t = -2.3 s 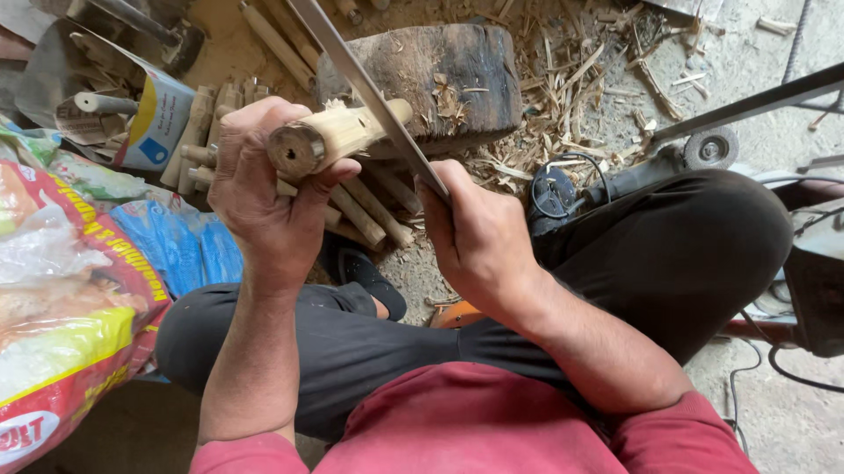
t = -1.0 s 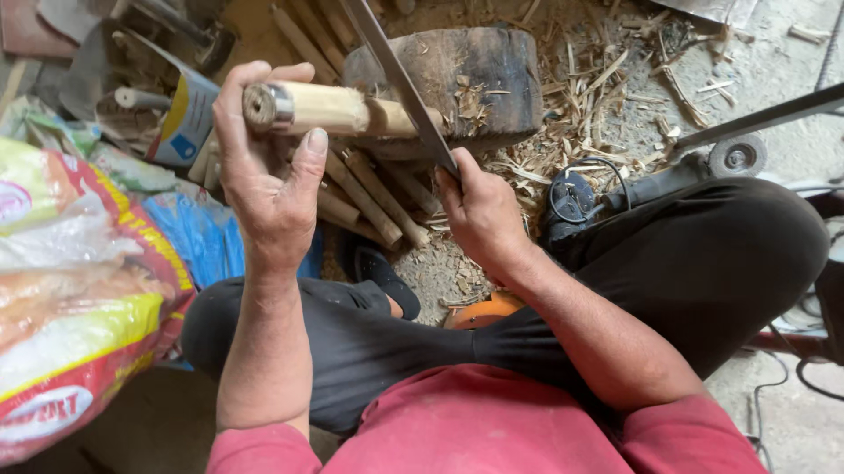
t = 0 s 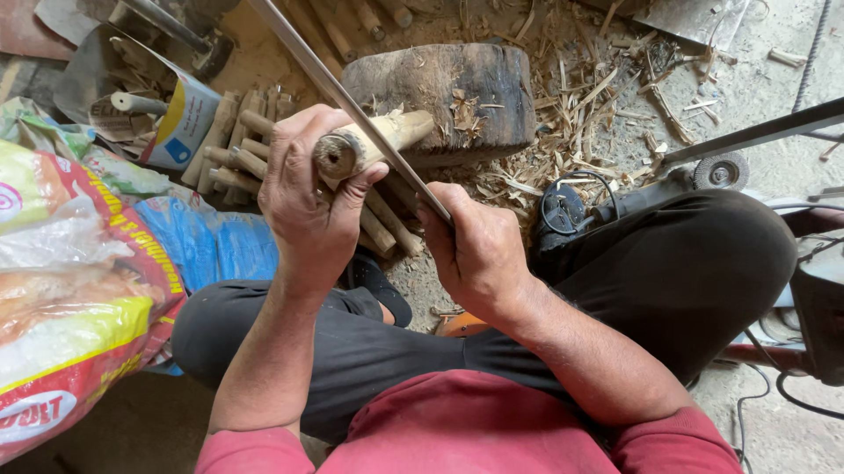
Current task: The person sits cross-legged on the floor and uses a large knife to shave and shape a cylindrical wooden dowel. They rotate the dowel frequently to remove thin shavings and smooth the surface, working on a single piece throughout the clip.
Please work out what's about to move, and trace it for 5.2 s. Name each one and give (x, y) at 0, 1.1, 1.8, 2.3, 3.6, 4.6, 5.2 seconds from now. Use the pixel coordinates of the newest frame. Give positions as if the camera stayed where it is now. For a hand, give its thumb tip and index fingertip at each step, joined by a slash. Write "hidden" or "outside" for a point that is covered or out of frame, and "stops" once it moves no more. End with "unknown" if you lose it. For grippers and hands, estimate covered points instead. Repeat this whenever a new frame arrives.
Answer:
shaved wooden dowel with metal ferrule: (377, 138) (368, 139) (343, 144) (357, 143) (355, 136) (361, 142) (361, 139)
large knife with reddish-brown handle: (376, 138) (378, 143) (414, 143) (380, 142) (388, 129) (382, 122) (395, 123)
left hand: (387, 163)/(339, 124) (375, 164)/(334, 132) (353, 158)/(305, 127) (363, 156)/(312, 127) (375, 143)/(319, 108) (372, 158)/(329, 120) (374, 150)/(328, 107)
right hand: (424, 214)/(422, 195) (425, 202)/(424, 191) (432, 207)/(430, 197) (421, 196)/(428, 195) (422, 177)/(435, 175) (426, 182)/(435, 181) (434, 181)/(442, 177)

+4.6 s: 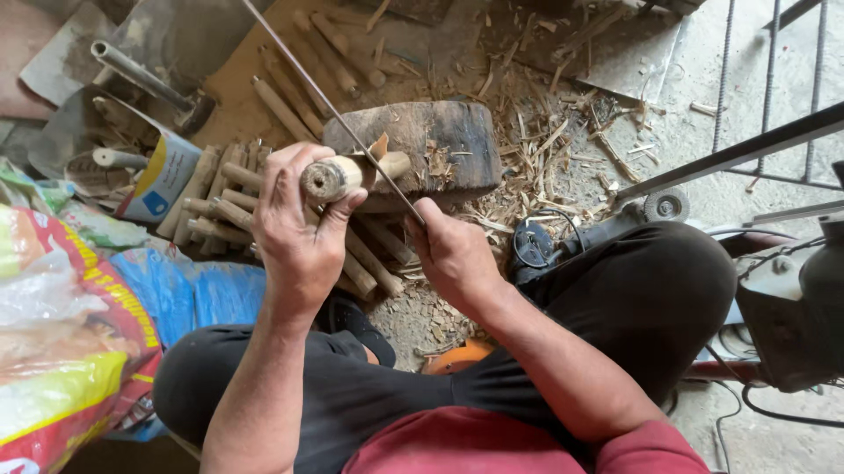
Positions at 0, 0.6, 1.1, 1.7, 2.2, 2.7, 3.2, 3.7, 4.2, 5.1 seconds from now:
large knife with reddish-brown handle: (369, 155) (381, 156) (399, 152) (381, 164) (374, 168) (376, 173) (386, 174) (376, 169) (395, 173) (384, 174)
left hand: (366, 187)/(327, 152) (368, 179)/(327, 141) (358, 176)/(317, 139) (343, 181)/(309, 147) (377, 197)/(335, 163) (380, 195)/(339, 162) (377, 201)/(335, 161) (371, 184)/(339, 150) (376, 185)/(331, 148) (377, 185)/(331, 153)
right hand: (410, 211)/(419, 209) (418, 210)/(425, 205) (425, 211)/(431, 209) (415, 231)/(415, 225) (407, 235)/(403, 217) (410, 237)/(408, 226) (416, 240)/(411, 227) (413, 231)/(414, 224) (421, 227)/(419, 220) (427, 232)/(428, 227)

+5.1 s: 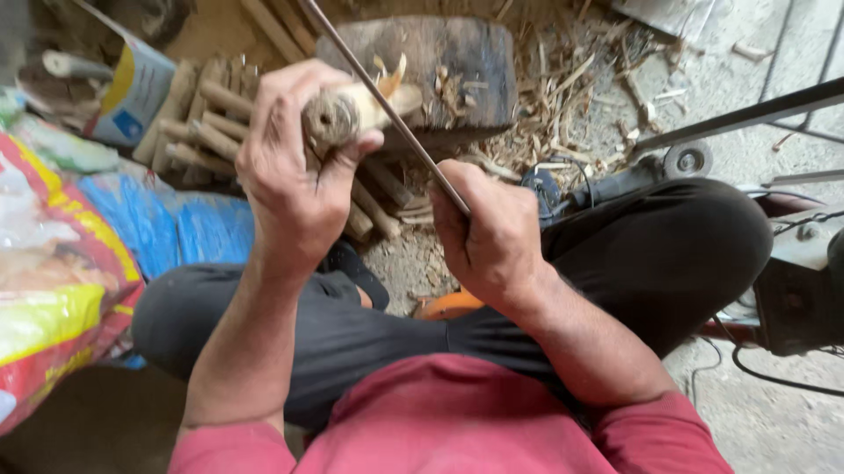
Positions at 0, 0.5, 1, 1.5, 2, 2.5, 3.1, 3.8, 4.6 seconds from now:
shaved wooden dowel with metal ferrule: (364, 108) (360, 97) (367, 119) (367, 122) (359, 122) (358, 117) (351, 85) (350, 90) (331, 92)
large knife with reddish-brown handle: (396, 118) (394, 117) (432, 121) (435, 117) (414, 118) (415, 121) (431, 113) (399, 92) (430, 94)
left hand: (388, 132)/(335, 90) (386, 125)/(333, 85) (390, 134)/(339, 88) (385, 127)/(332, 81) (378, 123)/(331, 78) (378, 110)/(324, 61) (376, 120)/(320, 69) (370, 103)/(313, 62) (328, 114)/(284, 78)
right hand: (442, 189)/(444, 184) (447, 194)/(441, 192) (447, 186)/(443, 176) (445, 176)/(436, 150) (438, 189)/(433, 188) (438, 181)/(435, 176) (445, 177)/(442, 172) (418, 162)/(412, 154) (444, 164)/(442, 166)

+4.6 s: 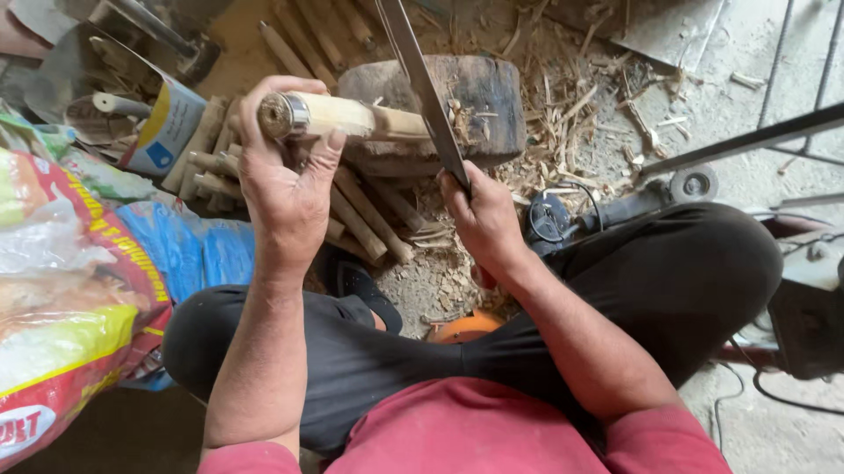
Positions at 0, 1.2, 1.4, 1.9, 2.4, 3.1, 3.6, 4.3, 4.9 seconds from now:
shaved wooden dowel with metal ferrule: (347, 120) (378, 142) (378, 146) (374, 141) (372, 147) (363, 133) (367, 127) stops
large knife with reddish-brown handle: (438, 121) (407, 138) (388, 129) (410, 141) (403, 134) (396, 137) (408, 130) (383, 137) (392, 132)
left hand: (344, 139)/(306, 108) (394, 166)/(355, 121) (390, 152)/(355, 107) (386, 165)/(347, 130) (395, 155)/(347, 118) (384, 156)/(333, 121) (384, 148)/(334, 113) (388, 151)/(331, 115) (386, 150)/(343, 121)
right hand: (450, 185)/(448, 187) (435, 210)/(433, 191) (430, 205)/(427, 188) (430, 198)/(425, 179) (431, 194)/(440, 191) (440, 212)/(439, 199) (434, 195)/(432, 179) (428, 196)/(429, 187) (429, 200)/(431, 192)

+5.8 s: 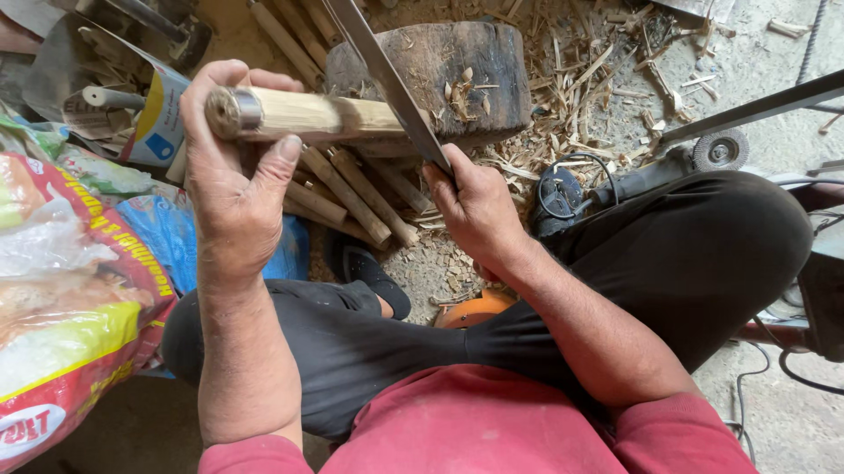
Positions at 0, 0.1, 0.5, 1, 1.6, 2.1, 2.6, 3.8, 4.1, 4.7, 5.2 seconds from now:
shaved wooden dowel with metal ferrule: (320, 117) (315, 112) (271, 96) (247, 123) (256, 97) (259, 60) (292, 62) (344, 128) (344, 143) (366, 157) (297, 128)
large knife with reddish-brown handle: (409, 112) (410, 109) (424, 114) (408, 131) (382, 82) (364, 67) (255, 96) stops
left hand: (301, 141)/(244, 79) (295, 142)/(238, 81) (317, 116)/(291, 81) (184, 102)/(237, 78) (202, 81)/(271, 75) (229, 61)/(267, 38) (253, 90)/(289, 52) (245, 116)/(324, 69) (239, 118)/(322, 75) (358, 135)/(340, 101) (236, 91)/(244, 49)
right hand: (429, 172)/(435, 172) (430, 173)/(436, 173) (435, 153)/(429, 154) (435, 162)/(436, 160) (413, 116)/(409, 78) (409, 126)/(399, 82) (353, 211)/(353, 158) (382, 231)/(388, 189) (381, 244)/(385, 220) (388, 251)/(397, 233) (380, 244)/(381, 210)

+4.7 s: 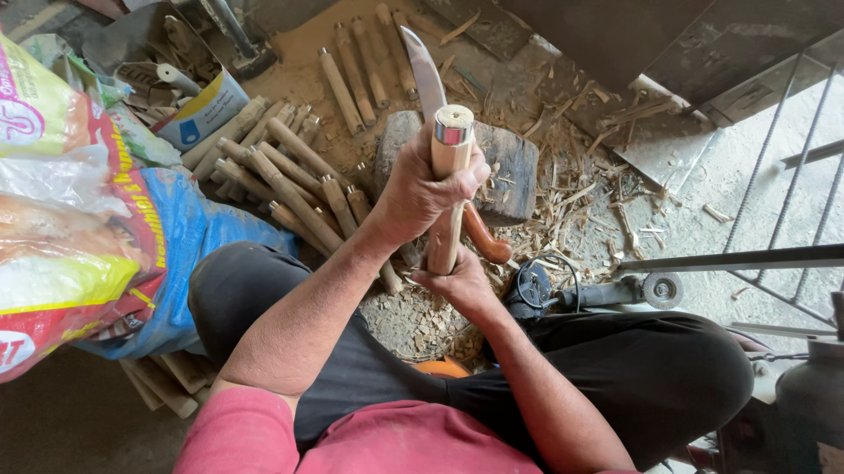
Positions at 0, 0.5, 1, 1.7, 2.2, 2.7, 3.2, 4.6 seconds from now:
shaved wooden dowel with metal ferrule: (448, 191) (411, 147) (448, 124) (429, 121) (400, 131) (339, 139) (333, 143) hidden
large knife with reddish-brown handle: (434, 105) (434, 105) (434, 105) (434, 105) (434, 105) (463, 141) (452, 128) (455, 95)
left hand: (483, 170)/(476, 141) (422, 104)/(421, 78) (468, 173)/(452, 126) (437, 158)/(428, 101) (395, 126)/(405, 123) (354, 131)/(348, 138) (349, 150)/(328, 142) (353, 161)/(333, 148)
right hand: (415, 277)/(428, 265) (418, 268)/(425, 240) (441, 241)/(468, 198) (434, 244)/(454, 197) (451, 231)/(466, 191) (480, 224)/(503, 189) (463, 213)/(481, 182) (461, 181)/(476, 156)

